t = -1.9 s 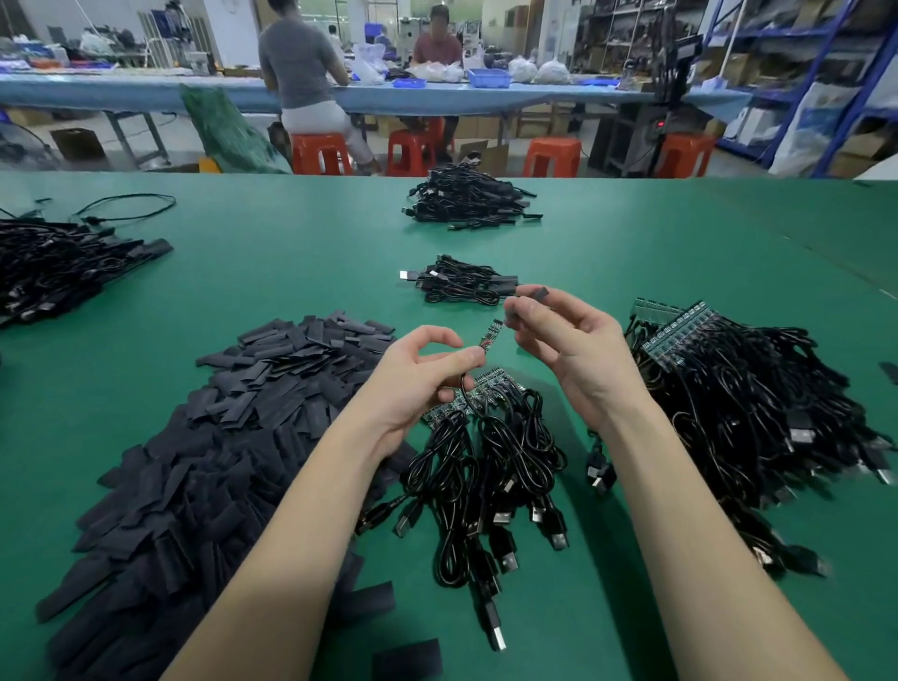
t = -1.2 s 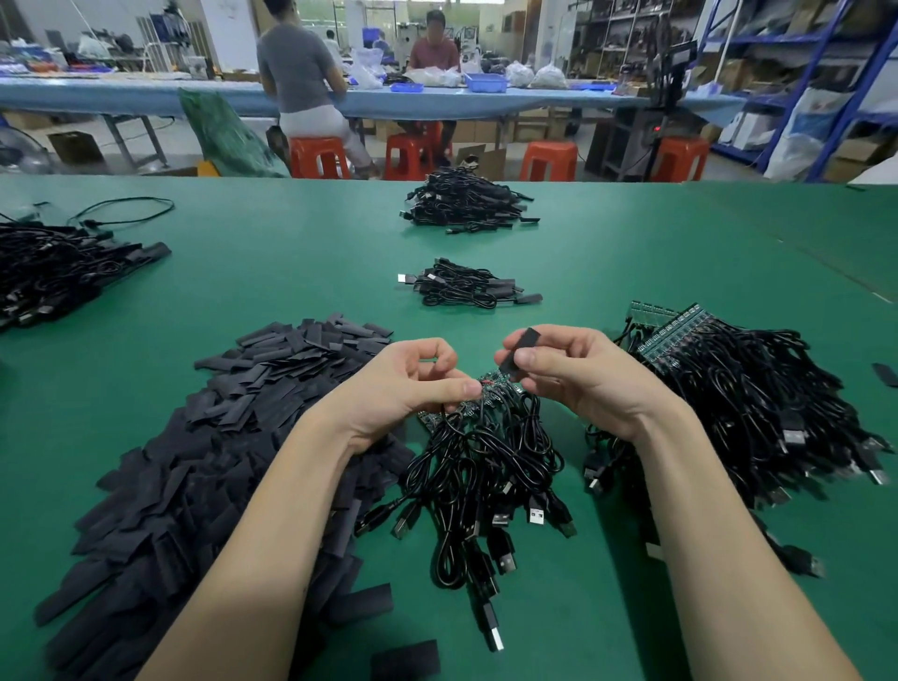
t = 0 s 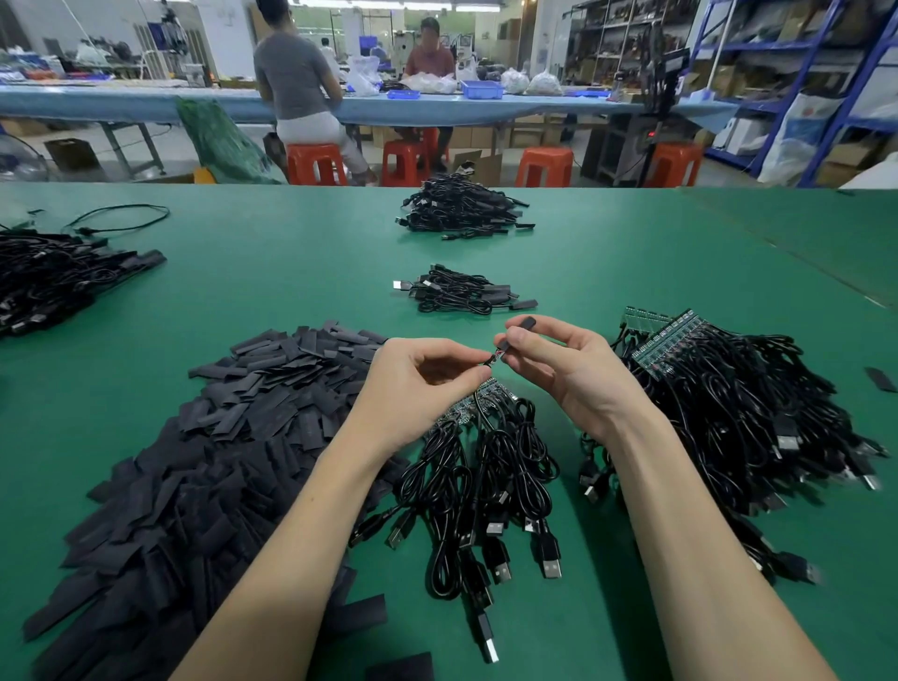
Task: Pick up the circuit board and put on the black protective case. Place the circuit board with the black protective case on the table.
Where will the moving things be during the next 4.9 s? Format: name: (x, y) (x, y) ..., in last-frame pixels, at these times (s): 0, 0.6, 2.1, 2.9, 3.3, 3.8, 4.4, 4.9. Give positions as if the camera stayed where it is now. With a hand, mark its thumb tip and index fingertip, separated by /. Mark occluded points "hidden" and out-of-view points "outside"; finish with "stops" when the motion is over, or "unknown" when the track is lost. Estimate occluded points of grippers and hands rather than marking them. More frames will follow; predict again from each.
black USB cable with circuit board: (495, 434) (495, 429) (496, 423) (526, 390) (518, 309) (452, 288) (446, 302) (446, 302)
black protective sleeve: (518, 331) (514, 332) (491, 325) (552, 278) (535, 200) (502, 291) (506, 294) hidden
left hand: (489, 373)/(495, 357) (488, 366)/(488, 350) (481, 351)/(471, 346) (531, 399)/(523, 395) (522, 299)/(519, 291) (441, 296)/(439, 288) (465, 378)/(461, 383) (492, 367)/(480, 364)
right hand: (514, 335)/(505, 326) (508, 337)/(502, 327) (489, 325)/(491, 302) (551, 276)/(565, 255) (582, 268)/(581, 277) (521, 328)/(518, 334) (500, 384)/(506, 375) (483, 352)/(488, 363)

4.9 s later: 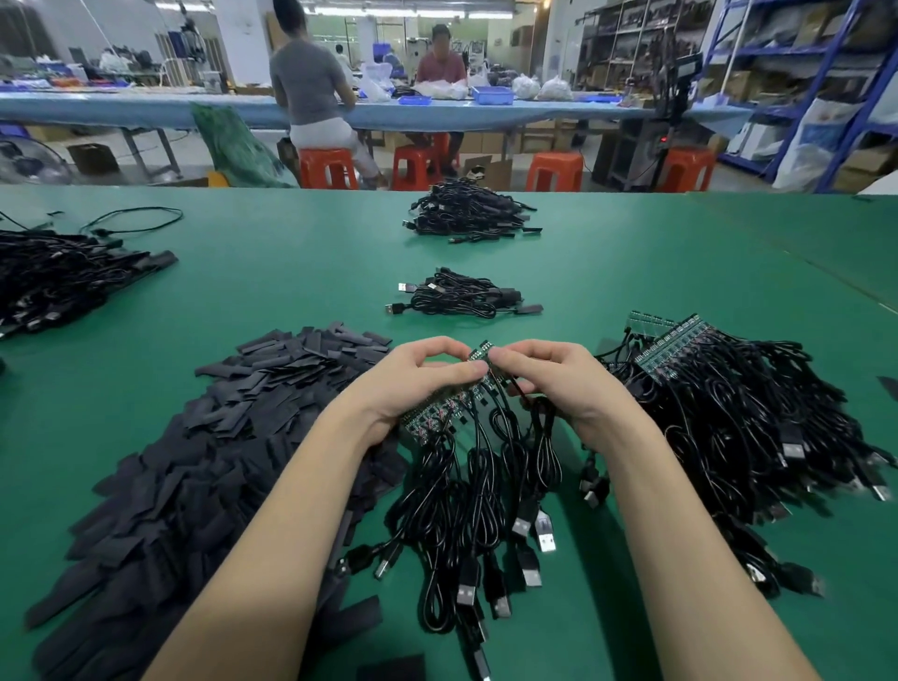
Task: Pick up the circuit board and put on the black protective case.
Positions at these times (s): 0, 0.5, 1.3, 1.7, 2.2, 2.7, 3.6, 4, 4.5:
black USB cable with circuit board: (543, 442) (546, 447) (541, 413) (528, 404) (517, 408) (506, 412) (501, 420) (495, 421) (489, 428)
black protective sleeve: hidden hidden hidden hidden hidden (472, 331) (546, 299) (534, 311) (539, 329)
circuit board panel with attached cables: (466, 484) (457, 491) (449, 506) stops
left hand: (493, 369)/(481, 366) (484, 381)/(482, 373) (492, 332)/(488, 330) (504, 342)/(504, 334) unknown
right hand: (484, 354)/(489, 365) (481, 361)/(483, 372) (507, 309)/(510, 317) (505, 292)/(515, 300) (366, 367)/(354, 359) (457, 319)/(471, 312) (541, 298)/(546, 282) (533, 310)/(535, 294) (520, 340)/(540, 311)

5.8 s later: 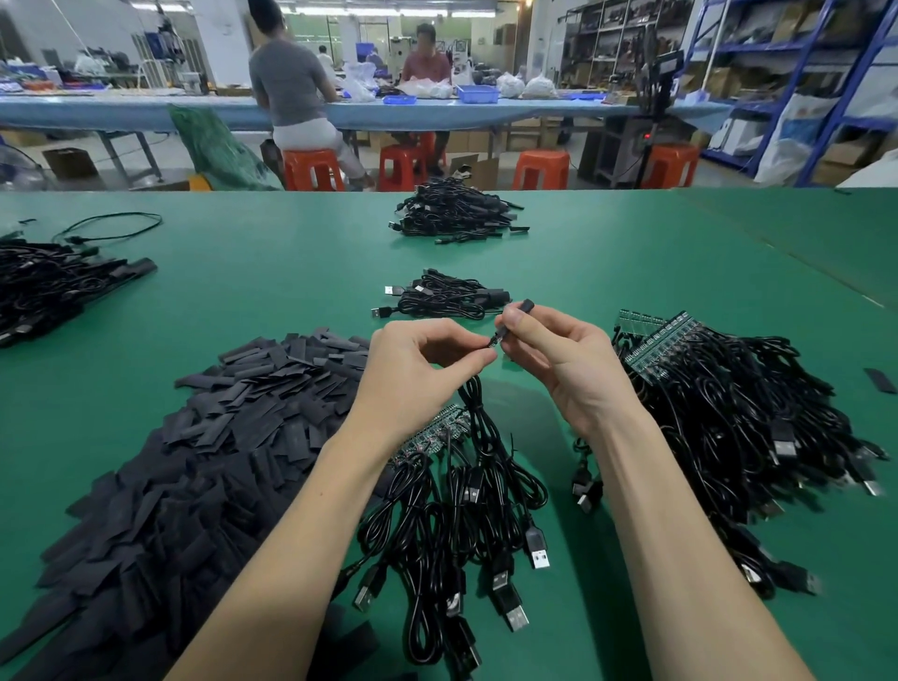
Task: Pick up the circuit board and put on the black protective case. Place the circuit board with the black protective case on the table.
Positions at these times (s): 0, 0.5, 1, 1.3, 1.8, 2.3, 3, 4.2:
black USB cable with circuit board: (480, 418) (477, 413) (485, 412) (481, 410) (502, 387) (464, 295) (453, 299) hidden
black protective sleeve: (515, 316) (505, 322) (501, 320) (491, 317) (530, 304) (502, 288) (491, 293) hidden
left hand: (492, 355)/(489, 347) (492, 356)/(481, 341) (493, 352)/(481, 342) (491, 348)/(478, 343) (515, 372)/(488, 358) (455, 306)/(459, 289) (455, 324)/(448, 319) (464, 398)/(464, 387)
right hand: (508, 315)/(503, 312) (498, 327)/(489, 322) (495, 316)/(500, 294) (489, 321)/(492, 301) (524, 299)/(535, 282) (536, 296)/(532, 301) (461, 393)/(477, 402) (466, 378)/(459, 388)

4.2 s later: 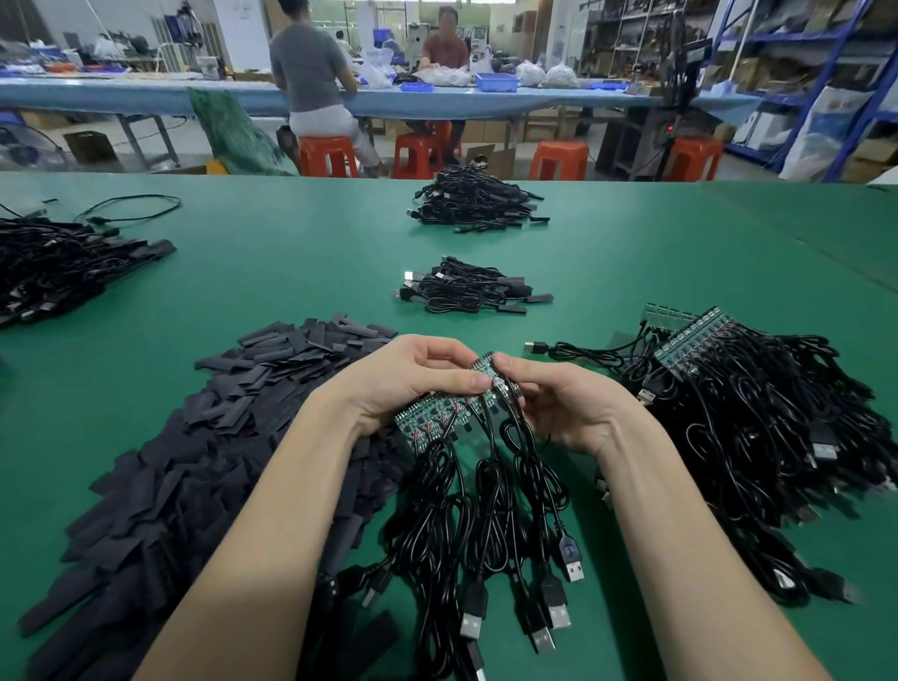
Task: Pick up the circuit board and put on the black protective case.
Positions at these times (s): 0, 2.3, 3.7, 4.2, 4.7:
black USB cable with circuit board: (530, 463) (517, 406) (508, 416) (501, 423) (504, 412)
black protective sleeve: hidden (492, 313) (559, 325) (555, 343) (549, 329)
left hand: (488, 388)/(487, 376) (493, 335)/(497, 328) (522, 366)/(529, 368) (517, 376)/(523, 376) (518, 356)/(520, 354)
right hand: (490, 367)/(482, 378) (483, 307)/(500, 310) (559, 325)/(549, 316) (542, 349)/(546, 333) (544, 334)/(541, 318)

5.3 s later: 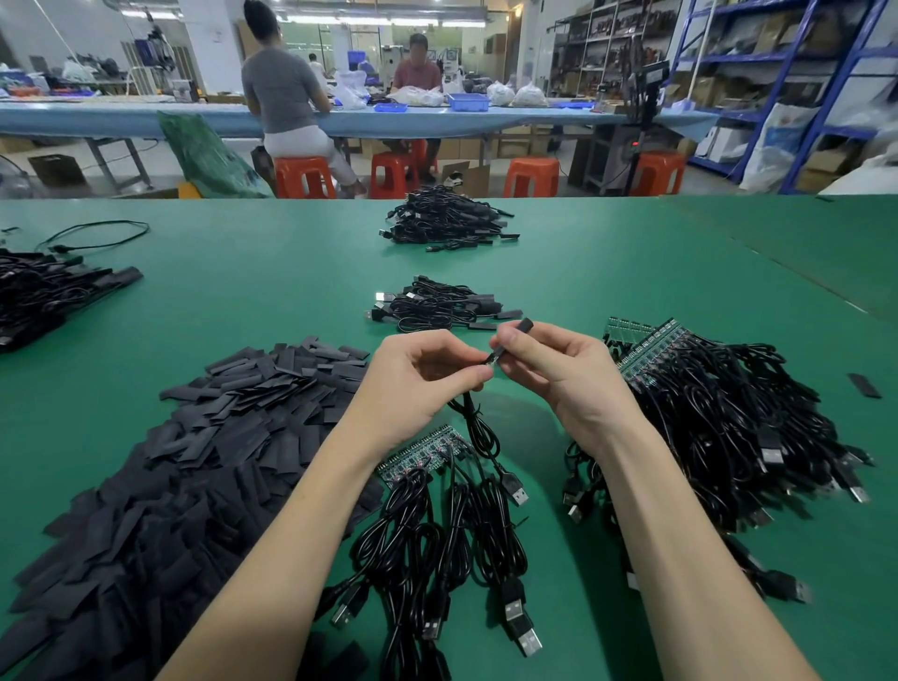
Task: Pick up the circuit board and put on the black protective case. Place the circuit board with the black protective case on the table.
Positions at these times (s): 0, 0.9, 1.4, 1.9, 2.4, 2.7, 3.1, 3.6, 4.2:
black USB cable with circuit board: (477, 424) (472, 425) (474, 416) (483, 411) (491, 387) (443, 285) (446, 309) (442, 316) hidden
black protective sleeve: (514, 336) (513, 332) (503, 335) (493, 324) (523, 309) (482, 244) (484, 301) (484, 301) hidden
left hand: (491, 377)/(491, 362) (490, 372)/(491, 365) (491, 366)/(465, 347) (487, 360)/(476, 351) (498, 369)/(486, 357) (453, 292)/(450, 282) (455, 329)/(438, 299) (450, 400)/(450, 402) (463, 401)/(460, 381)
right hand: (503, 335)/(497, 335) (504, 331)/(497, 332) (493, 337)/(483, 339) (488, 326)/(493, 305) (517, 307)/(532, 294) (452, 453)/(500, 446) (468, 444)/(492, 444) (452, 455)/(460, 441) (454, 377)/(461, 391)

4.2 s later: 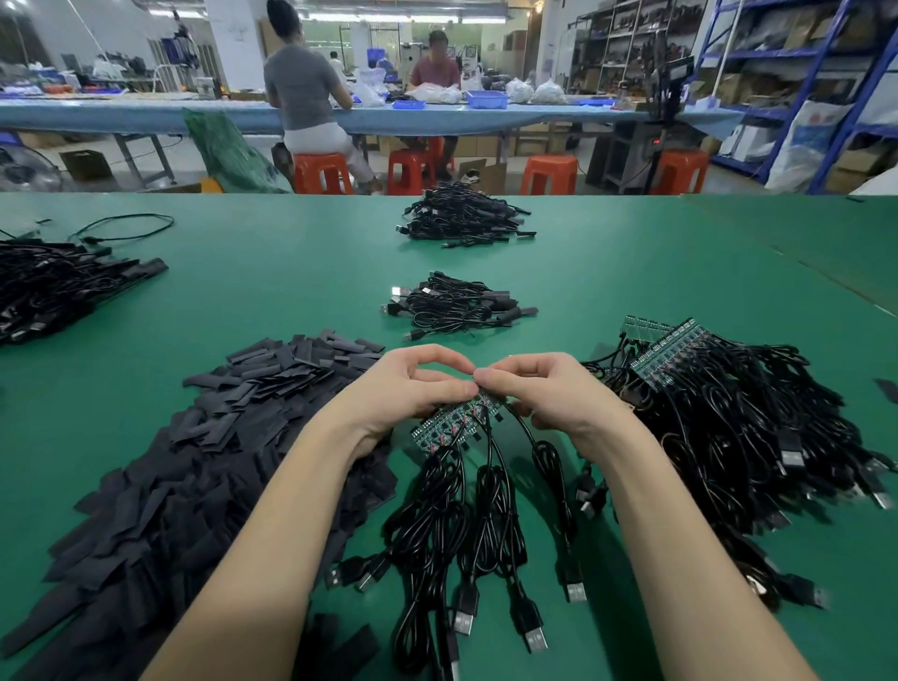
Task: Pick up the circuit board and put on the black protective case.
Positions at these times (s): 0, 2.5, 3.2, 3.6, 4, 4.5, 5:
black USB cable with circuit board: (551, 480) hidden (494, 428) (490, 431) (481, 435) (483, 436) (475, 439)
black protective sleeve: hidden hidden (474, 323) (519, 344) (528, 321) (529, 325) (520, 343)
circuit board panel with attached cables: (452, 503) (430, 520) stops
right hand: (470, 370)/(476, 384) (385, 362)/(371, 366) (462, 318)/(483, 315) (511, 343)/(522, 335) (523, 325)/(523, 308) (522, 331)/(527, 313) (519, 349)/(513, 330)

